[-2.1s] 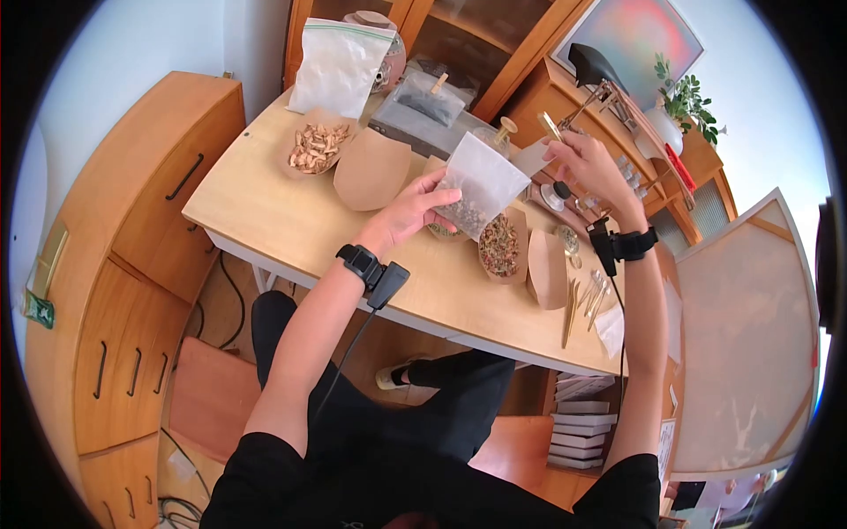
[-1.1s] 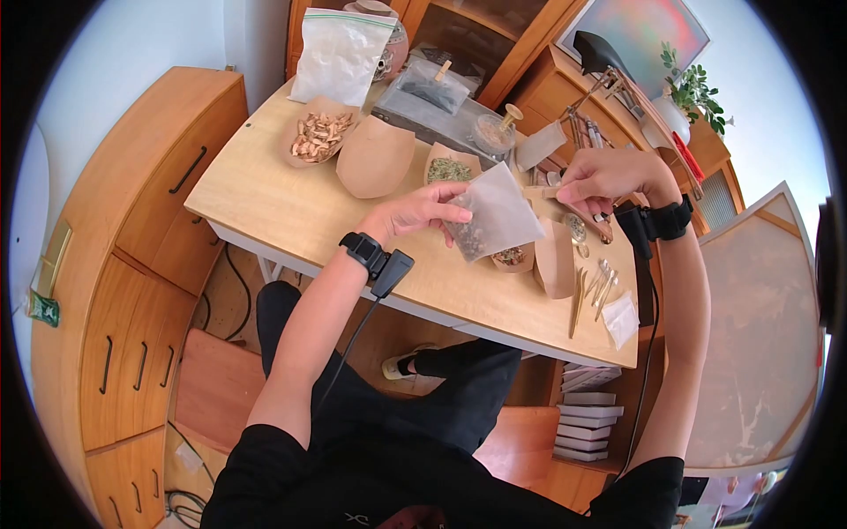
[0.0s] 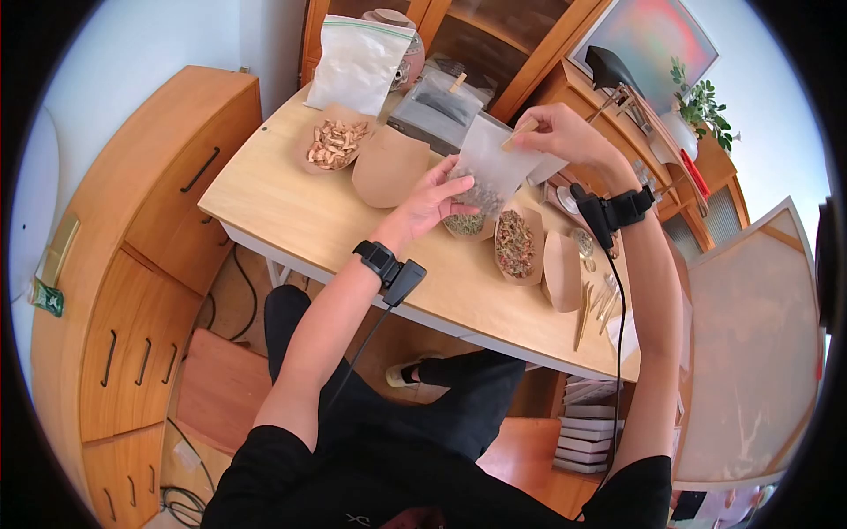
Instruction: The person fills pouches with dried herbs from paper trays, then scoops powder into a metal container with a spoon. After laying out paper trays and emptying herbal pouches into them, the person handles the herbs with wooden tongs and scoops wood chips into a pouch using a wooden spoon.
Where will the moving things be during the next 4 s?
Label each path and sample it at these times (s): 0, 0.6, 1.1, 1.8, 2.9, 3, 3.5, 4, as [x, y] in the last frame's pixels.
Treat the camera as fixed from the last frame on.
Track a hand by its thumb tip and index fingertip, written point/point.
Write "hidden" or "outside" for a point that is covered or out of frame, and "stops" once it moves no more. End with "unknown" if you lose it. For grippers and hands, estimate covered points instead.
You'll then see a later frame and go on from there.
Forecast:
white pouch of brownish herbs: [492, 167] [457, 93] [443, 93] stops
wooden clip: [513, 139] hidden hidden [463, 79] stops
translucent white pouch for green herbs: [621, 336] hidden hidden hidden [625, 332] [625, 332] [627, 331] [610, 259]
left hand: [473, 182]/[479, 165] [459, 166]/[461, 151] [462, 167]/[469, 156] [463, 168]/[473, 160] [466, 173]/[479, 163] [466, 172]/[478, 163] [461, 169]/[476, 159] [477, 187]/[498, 185]
right hand: [516, 141]/[518, 142] [471, 78]/[478, 75] [454, 75]/[460, 72] [523, 114]/[528, 97] [629, 347]/[630, 356] [632, 345]/[633, 355] [637, 342]/[633, 347] [616, 271]/[613, 258]

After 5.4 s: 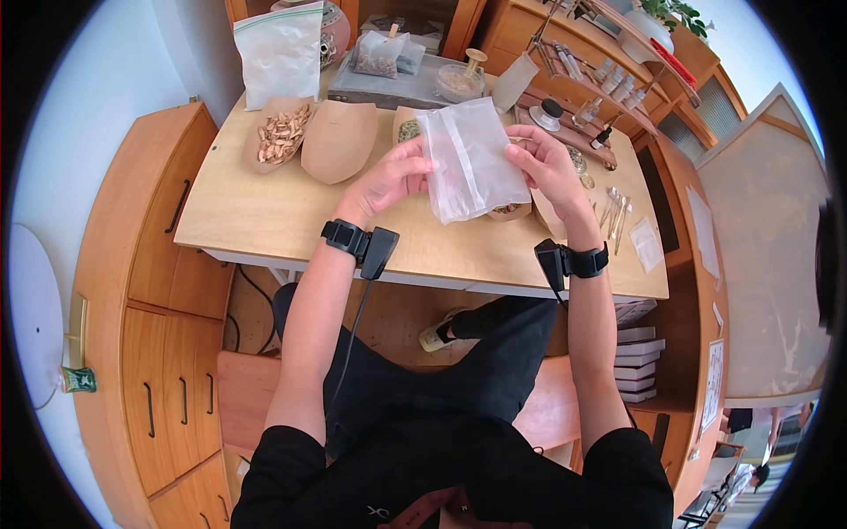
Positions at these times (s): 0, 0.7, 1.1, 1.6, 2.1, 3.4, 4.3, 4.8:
translucent white pouch for green herbs: [471, 159] [446, 139] [439, 132] [449, 131] [421, 140] [405, 132] [390, 126] hidden
left hand: [435, 160]/[453, 143] [441, 155]/[448, 131] [438, 159]/[440, 123] [438, 155]/[424, 107] [358, 115]/[434, 109] [348, 120]/[426, 102] [337, 115]/[405, 96] unknown
right hand: [507, 147]/[503, 136] [442, 176]/[464, 136] [466, 149]/[462, 115] [487, 119]/[481, 109] [463, 132]/[453, 120] [442, 121]/[429, 98] [432, 145]/[433, 111] [465, 216]/[462, 192]

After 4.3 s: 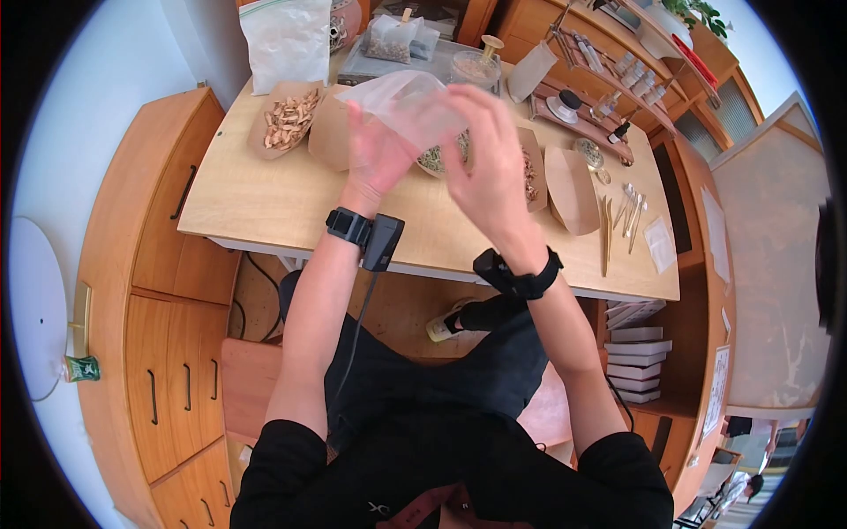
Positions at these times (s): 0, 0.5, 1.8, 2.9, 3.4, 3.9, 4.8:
translucent white pouch for green herbs: [402, 112] hidden [385, 95] stops
empty brown paper tray: [572, 190] [572, 190] [572, 190] [587, 198] [591, 205] [589, 219] [589, 219]
right hand: [447, 134]/[449, 97] [479, 209]/[477, 183] [476, 231]/[482, 205] [578, 232]/[583, 238] [578, 237]/[587, 233] [519, 214]/[528, 215] [417, 184]/[465, 137]

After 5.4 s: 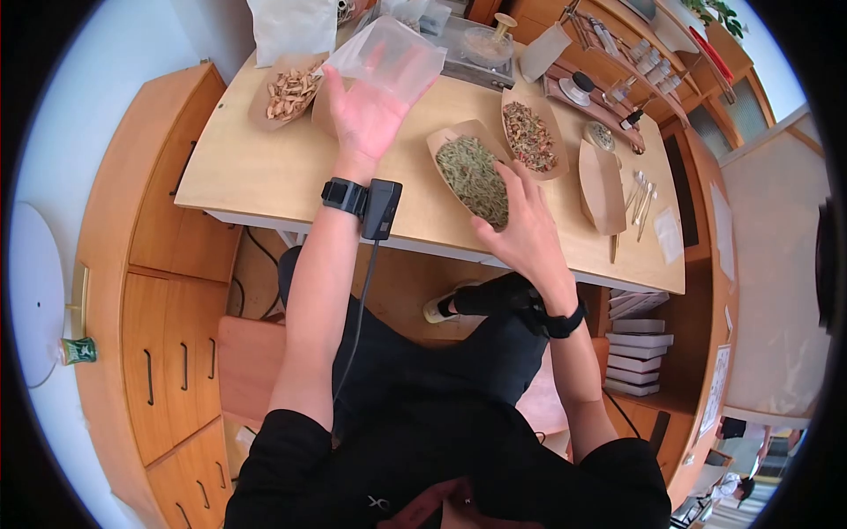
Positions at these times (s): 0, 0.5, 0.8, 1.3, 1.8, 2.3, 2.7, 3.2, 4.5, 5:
translucent white pouch for green herbs: [388, 61] [390, 63] [391, 62] [390, 60] [389, 58] [392, 57] [403, 54] [426, 62] [455, 79] [460, 84]
paper tray for green herbs: [474, 176] [486, 182] [487, 180] [494, 169] [487, 104] [493, 94] [505, 88] [524, 80] [547, 75] [548, 76]
right hand: [480, 221]/[506, 166] [483, 229]/[531, 183] [492, 220]/[529, 186] [510, 208]/[543, 178] [523, 156]/[555, 122] [518, 136]/[557, 105] [531, 129]/[568, 92] [551, 117]/[578, 73] [576, 100]/[592, 49] [581, 101]/[593, 46]

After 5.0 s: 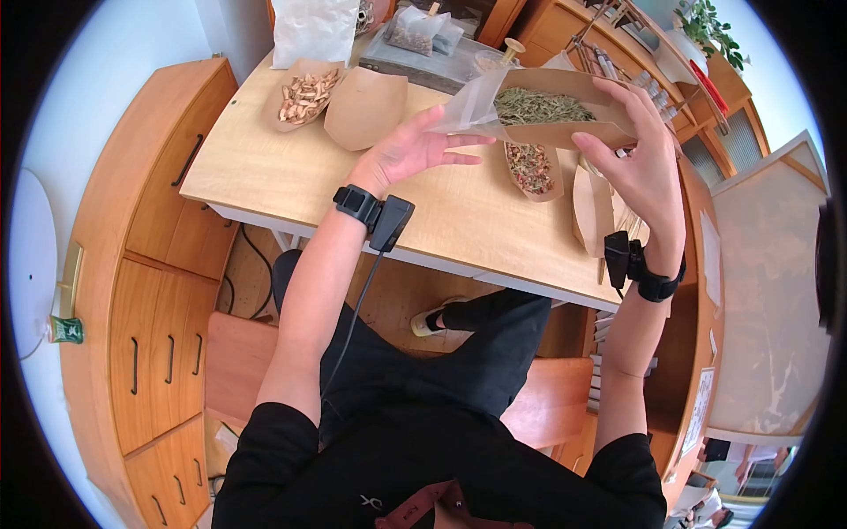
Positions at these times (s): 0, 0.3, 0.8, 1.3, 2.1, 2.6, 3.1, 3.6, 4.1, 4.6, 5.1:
translucent white pouch for green herbs: [472, 107] [470, 111] [468, 123] [473, 124] [479, 122] [474, 120] [474, 117] [472, 115] [471, 107] [471, 102] [471, 97]
paper tray for green herbs: [556, 108] [553, 111] [554, 114] [556, 112] [562, 108] [555, 103] [550, 97] [547, 90] [546, 82] [539, 73] [533, 73]
left hand: [442, 105]/[483, 105] [451, 110]/[483, 111] [456, 113]/[483, 125] [459, 119]/[481, 130] [463, 129]/[479, 123] [460, 127]/[479, 117] [460, 126]/[477, 113] [460, 128]/[478, 116] [459, 124]/[478, 118] [455, 119]/[476, 118] [449, 113]/[471, 115]
right hand: [583, 133]/[599, 83] [580, 138]/[595, 84] [581, 141]/[588, 83] [587, 139]/[593, 79] [587, 133]/[597, 78] [586, 131]/[591, 65] [576, 125]/[583, 62] [577, 124]/[582, 62] [575, 118]/[580, 61] [571, 118]/[562, 56] [577, 116]/[555, 64]

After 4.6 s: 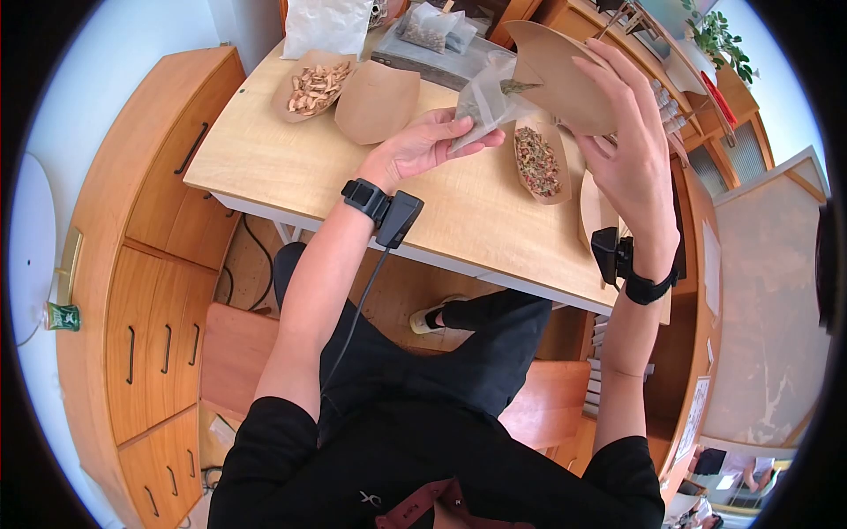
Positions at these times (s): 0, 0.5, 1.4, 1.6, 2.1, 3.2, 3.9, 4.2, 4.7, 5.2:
translucent white pouch for green herbs: [486, 102] [485, 96] [475, 80] [472, 77] [471, 72] [471, 79] [503, 122] [501, 113] [498, 97] [495, 85]
paper tray for green herbs: [562, 78] [557, 78] [573, 70] [569, 70] [642, 170] [603, 213] [601, 205] [601, 205] [601, 205] hidden
left hand: [470, 118]/[489, 118] [463, 111]/[484, 115] [455, 102]/[477, 100] [453, 99]/[475, 98] [446, 96]/[473, 95] [463, 116]/[480, 99] [451, 119]/[484, 142] [440, 86]/[490, 120] [448, 91]/[469, 107] [441, 84]/[462, 101]
right hand: [588, 124]/[584, 63] [593, 122]/[577, 69] [594, 114]/[624, 67] [583, 118]/[624, 75] [638, 199]/[671, 195] [599, 230]/[638, 223] [555, 114]/[551, 71] [558, 113]/[555, 104] [552, 120]/[550, 122] [559, 107]/[553, 104]

